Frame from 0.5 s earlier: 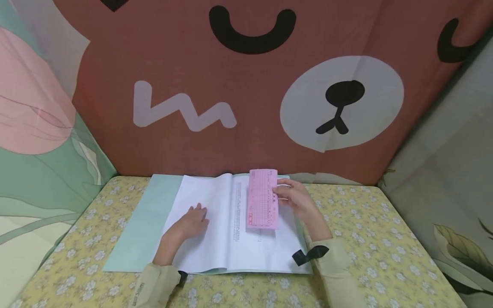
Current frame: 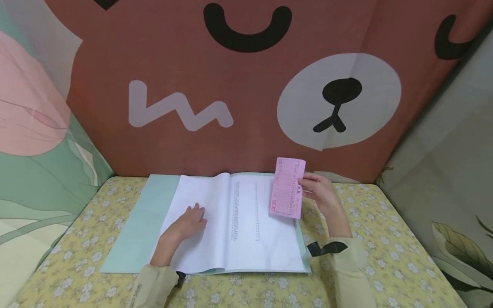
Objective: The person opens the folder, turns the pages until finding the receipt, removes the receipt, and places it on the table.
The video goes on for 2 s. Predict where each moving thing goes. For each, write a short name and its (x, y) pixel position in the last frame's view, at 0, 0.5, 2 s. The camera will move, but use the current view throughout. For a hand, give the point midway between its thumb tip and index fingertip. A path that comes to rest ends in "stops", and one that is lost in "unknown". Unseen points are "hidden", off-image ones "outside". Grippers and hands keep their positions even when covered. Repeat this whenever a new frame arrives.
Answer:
pink paper receipt: (287, 187) (303, 190) (325, 208)
right hand: (300, 177) (316, 180) (342, 204)

